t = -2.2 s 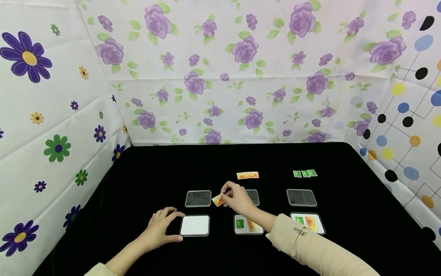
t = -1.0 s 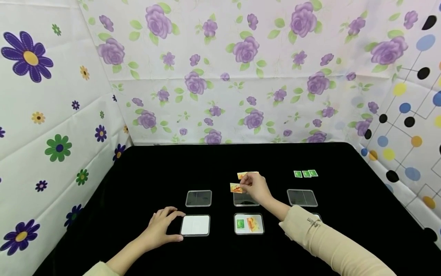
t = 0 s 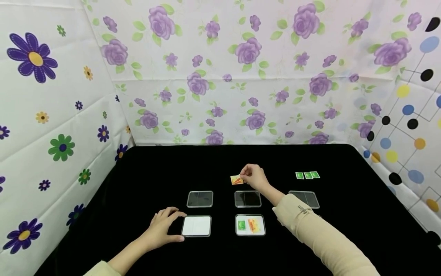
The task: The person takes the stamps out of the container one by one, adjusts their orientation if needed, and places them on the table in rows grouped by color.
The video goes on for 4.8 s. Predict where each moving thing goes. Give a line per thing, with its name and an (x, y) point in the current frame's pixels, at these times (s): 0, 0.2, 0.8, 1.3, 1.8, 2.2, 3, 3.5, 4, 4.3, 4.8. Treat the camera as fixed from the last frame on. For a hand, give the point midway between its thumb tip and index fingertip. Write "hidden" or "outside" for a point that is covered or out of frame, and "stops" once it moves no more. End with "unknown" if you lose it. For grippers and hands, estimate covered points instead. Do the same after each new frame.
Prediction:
right hand: (239, 175) (238, 174) (238, 173) (237, 173) (237, 173) (238, 171) (237, 173) (238, 172) (242, 172) (244, 174) (249, 178)

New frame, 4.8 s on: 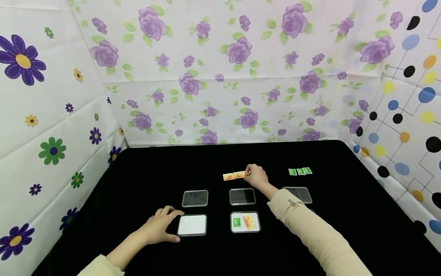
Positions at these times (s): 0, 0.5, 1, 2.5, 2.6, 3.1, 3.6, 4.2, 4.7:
left hand: (181, 224) (191, 221) (205, 217) (230, 220) stops
right hand: (243, 176) (244, 179) (247, 184) (240, 208) (239, 211) (235, 216) (234, 217) stops

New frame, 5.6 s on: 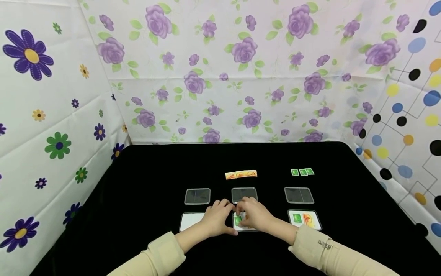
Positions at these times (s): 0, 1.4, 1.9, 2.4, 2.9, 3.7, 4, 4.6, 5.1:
green stamp: (238, 221) (238, 222) (239, 222) (240, 219) (245, 217) (252, 213) (256, 210) (264, 205) (265, 198)
right hand: (236, 219) (237, 216) (237, 216) (238, 214) (243, 212) (251, 208) (254, 206) (262, 200) (263, 195)

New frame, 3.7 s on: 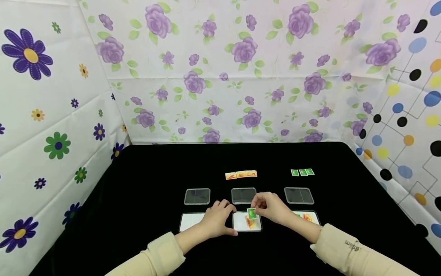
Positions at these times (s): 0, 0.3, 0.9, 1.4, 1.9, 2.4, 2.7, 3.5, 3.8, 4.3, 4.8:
green stamp: (252, 213) (256, 210) (264, 205) (265, 199) (271, 191) (276, 185) (278, 182) (287, 172) stops
right hand: (251, 208) (254, 206) (262, 200) (263, 195) (269, 188) (273, 181) (276, 178) (284, 168) stops

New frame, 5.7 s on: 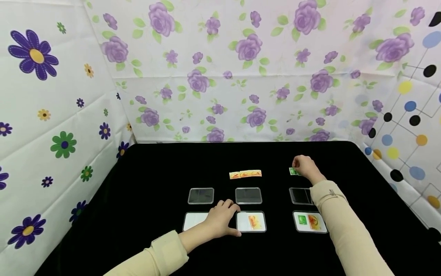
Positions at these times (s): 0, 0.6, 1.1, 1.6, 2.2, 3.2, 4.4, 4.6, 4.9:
right hand: (289, 167) (290, 168) (292, 169) (290, 170) (288, 171) (280, 179) (262, 200) (260, 204) (257, 210)

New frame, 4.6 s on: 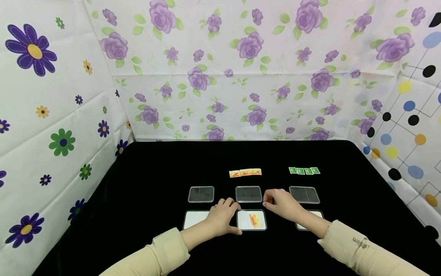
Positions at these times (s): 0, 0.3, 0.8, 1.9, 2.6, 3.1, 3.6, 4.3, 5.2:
orange and yellow stamp: (255, 220) (255, 220) (255, 220) (255, 220) (256, 219) (255, 219) (255, 220) (261, 216) (265, 208)
right hand: (261, 203) (258, 209) (255, 215) (254, 216) (254, 216) (254, 215) (253, 213) (255, 206) (258, 201)

